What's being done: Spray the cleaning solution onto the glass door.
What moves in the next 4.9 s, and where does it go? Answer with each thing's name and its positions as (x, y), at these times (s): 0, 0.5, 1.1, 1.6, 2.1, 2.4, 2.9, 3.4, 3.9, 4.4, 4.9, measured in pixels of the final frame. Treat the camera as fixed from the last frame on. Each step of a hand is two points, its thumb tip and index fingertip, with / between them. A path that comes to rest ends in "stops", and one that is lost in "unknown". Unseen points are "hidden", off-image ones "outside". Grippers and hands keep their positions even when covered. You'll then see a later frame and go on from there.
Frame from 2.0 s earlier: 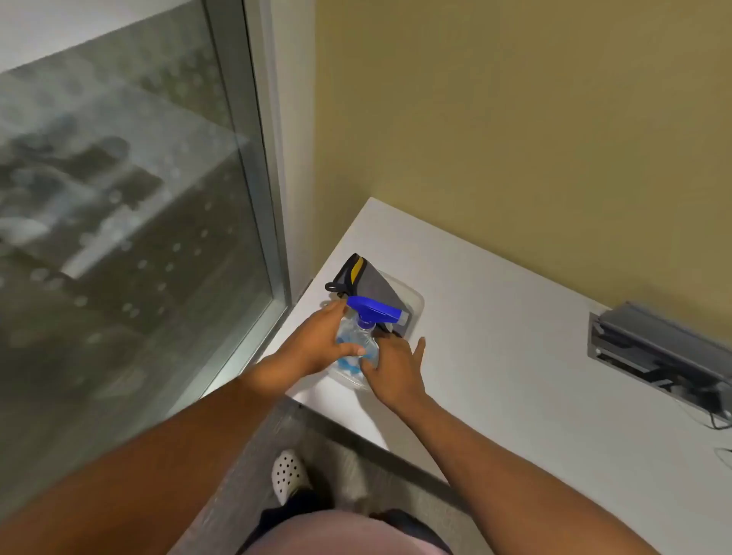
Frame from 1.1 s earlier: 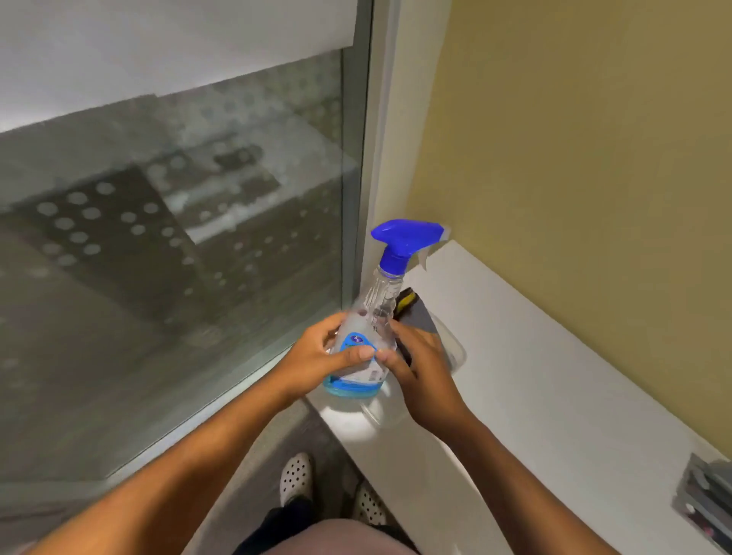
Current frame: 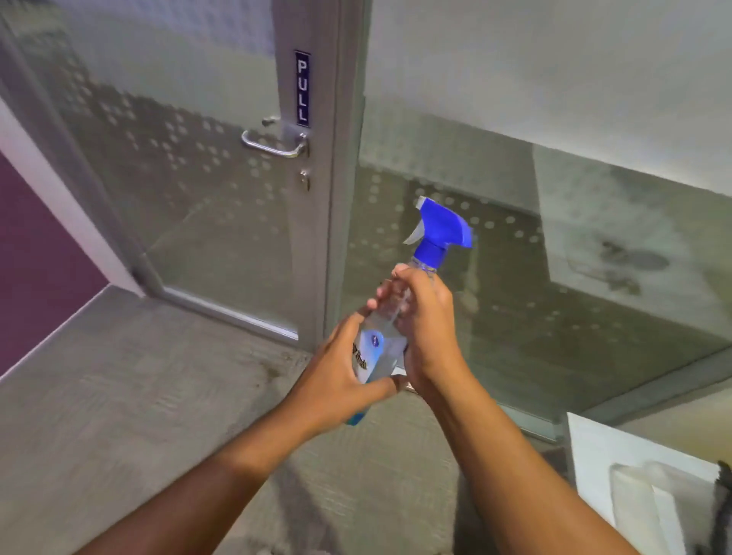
clear spray bottle with blue trigger head: (395, 315) (224, 243) (172, 137) (132, 75) outside outside outside outside outside outside outside
left hand: (405, 380)/(381, 316) (242, 310)/(217, 241) (190, 189)/(170, 143) (149, 131)/(143, 81) outside outside outside outside outside outside outside
right hand: (393, 271)/(399, 281) (202, 175)/(195, 159) (158, 84)/(154, 79) (108, 13)/(111, 13) outside outside outside outside outside outside outside

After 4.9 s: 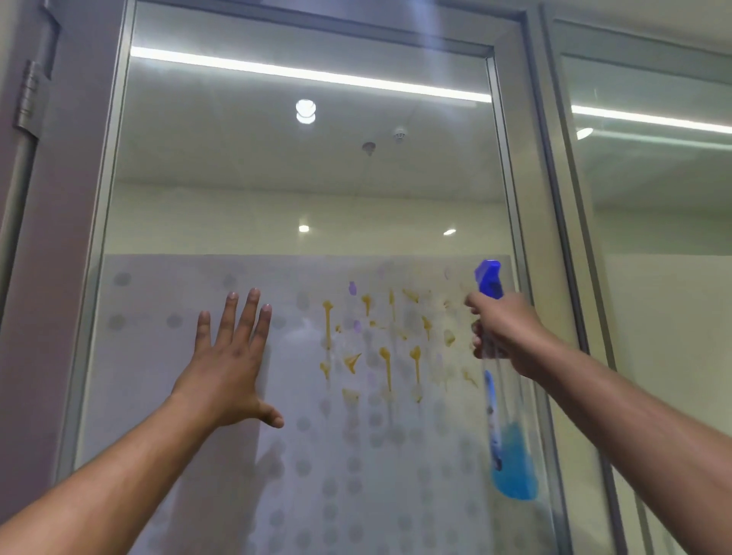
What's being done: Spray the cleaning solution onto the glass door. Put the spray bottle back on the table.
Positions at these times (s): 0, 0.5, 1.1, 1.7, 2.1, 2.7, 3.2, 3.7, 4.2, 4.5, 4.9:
clear spray bottle with blue trigger head: (502, 383) (406, 438) (515, 466) (472, 491) (450, 524) (434, 553) outside outside outside outside outside
left hand: (289, 421)/(254, 302) (289, 422)/(256, 299) (288, 423)/(256, 301) (294, 426)/(261, 302) (291, 424)/(258, 300) (339, 409)/(295, 310) outside outside outside outside outside
right hand: (466, 302)/(469, 310) (345, 365)/(357, 373) (478, 378)/(485, 387) (434, 394)/(441, 411) (412, 427)/(420, 443) (404, 449)/(409, 457) (628, 486)/(637, 497) outside outside outside outside

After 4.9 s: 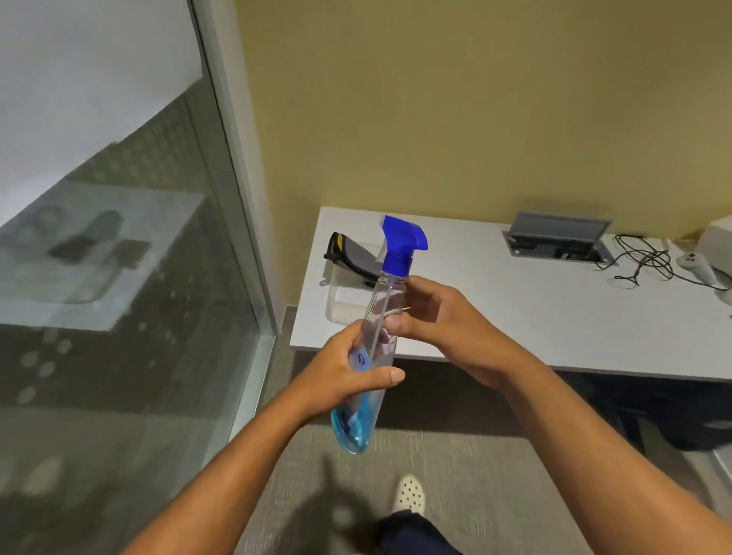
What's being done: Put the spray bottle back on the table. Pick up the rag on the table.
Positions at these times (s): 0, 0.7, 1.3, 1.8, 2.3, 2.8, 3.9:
clear spray bottle with blue trigger head: (376, 335) (427, 261) (413, 279) (414, 267) stops
gray and yellow rag with black trim: (355, 260) (355, 260) (355, 260) (355, 260) (361, 260) (363, 246) (334, 361)
left hand: (403, 365)/(385, 317) (436, 289)/(421, 259) (419, 303)/(404, 282) (394, 284)/(392, 261) (351, 247)/(330, 250) (362, 237)/(354, 235) (303, 340)/(279, 338)
right hand: (384, 313)/(380, 281) (430, 263)/(434, 238) (415, 278)/(420, 262) (411, 279)/(411, 258) (439, 226)/(435, 216) (397, 192)/(395, 184) (298, 335)/(275, 364)

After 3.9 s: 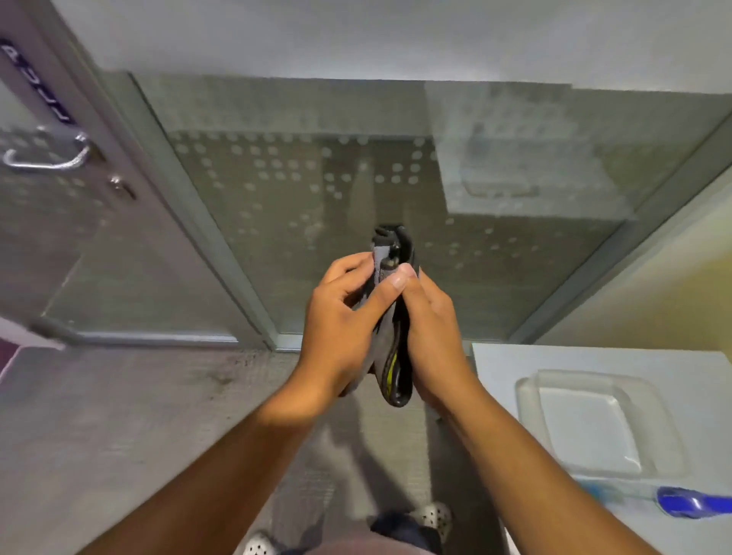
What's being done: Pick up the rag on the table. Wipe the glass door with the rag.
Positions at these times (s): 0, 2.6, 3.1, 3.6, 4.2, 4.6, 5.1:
gray and yellow rag with black trim: (389, 315) hidden outside outside outside outside outside
left hand: (397, 273)/(397, 256) outside outside outside outside outside outside

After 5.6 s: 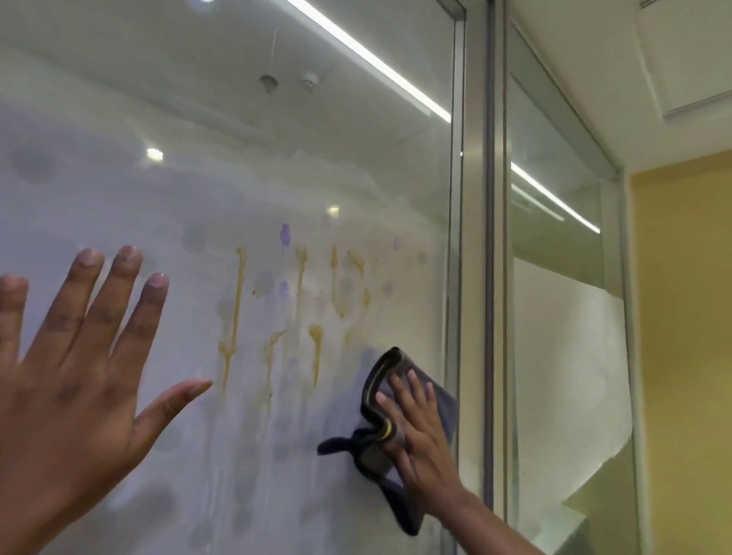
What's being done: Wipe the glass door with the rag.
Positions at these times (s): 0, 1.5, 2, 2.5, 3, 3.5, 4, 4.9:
gray and yellow rag with black trim: (403, 435) (392, 448) (421, 335) (395, 431) outside outside outside (414, 427)
left hand: (196, 374)/(151, 274) (189, 373)/(144, 272) (149, 371)/(113, 281) (189, 362)/(139, 268) (202, 377)/(149, 271) (198, 374)/(147, 268) stops
right hand: (388, 426)/(381, 383) (371, 448)/(358, 405) (408, 324)/(429, 291) (378, 409)/(398, 368) outside/(330, 503) (282, 532)/(323, 478) (346, 528)/(390, 505) (412, 425)/(428, 404)

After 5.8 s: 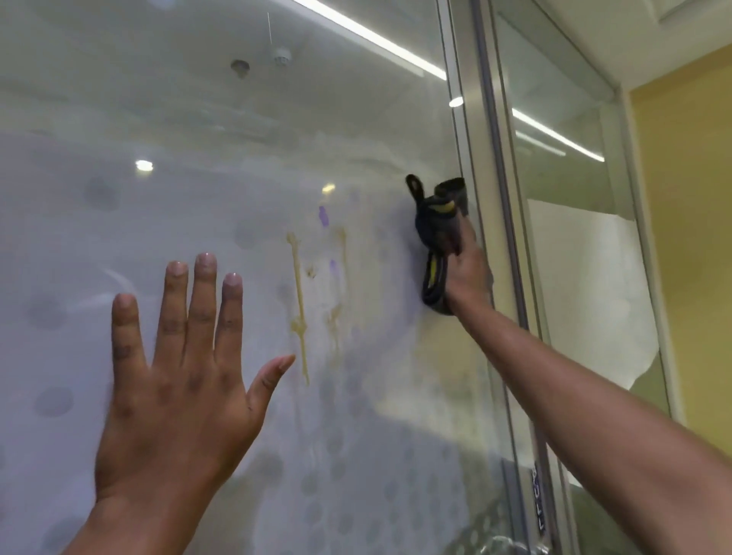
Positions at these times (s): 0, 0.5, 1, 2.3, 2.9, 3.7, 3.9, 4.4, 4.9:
gray and yellow rag with black trim: (445, 243) (391, 239) (305, 265) (315, 294) (403, 252) (396, 372) (276, 453) (308, 554) outside
left hand: (278, 356)/(224, 269) (287, 358)/(231, 272) (191, 313)/(119, 220) (196, 316)/(122, 214) (203, 316)/(124, 219) (191, 322)/(149, 217) (184, 321)/(149, 220) (190, 323)/(151, 222) (190, 326)/(153, 227)
right hand: (446, 249)/(446, 212) (385, 249)/(374, 202) (277, 274)/(252, 215) (300, 291)/(306, 228) (396, 244)/(423, 219) (393, 362)/(415, 340) (257, 440)/(275, 380) (298, 538)/(307, 484) outside/(403, 543)

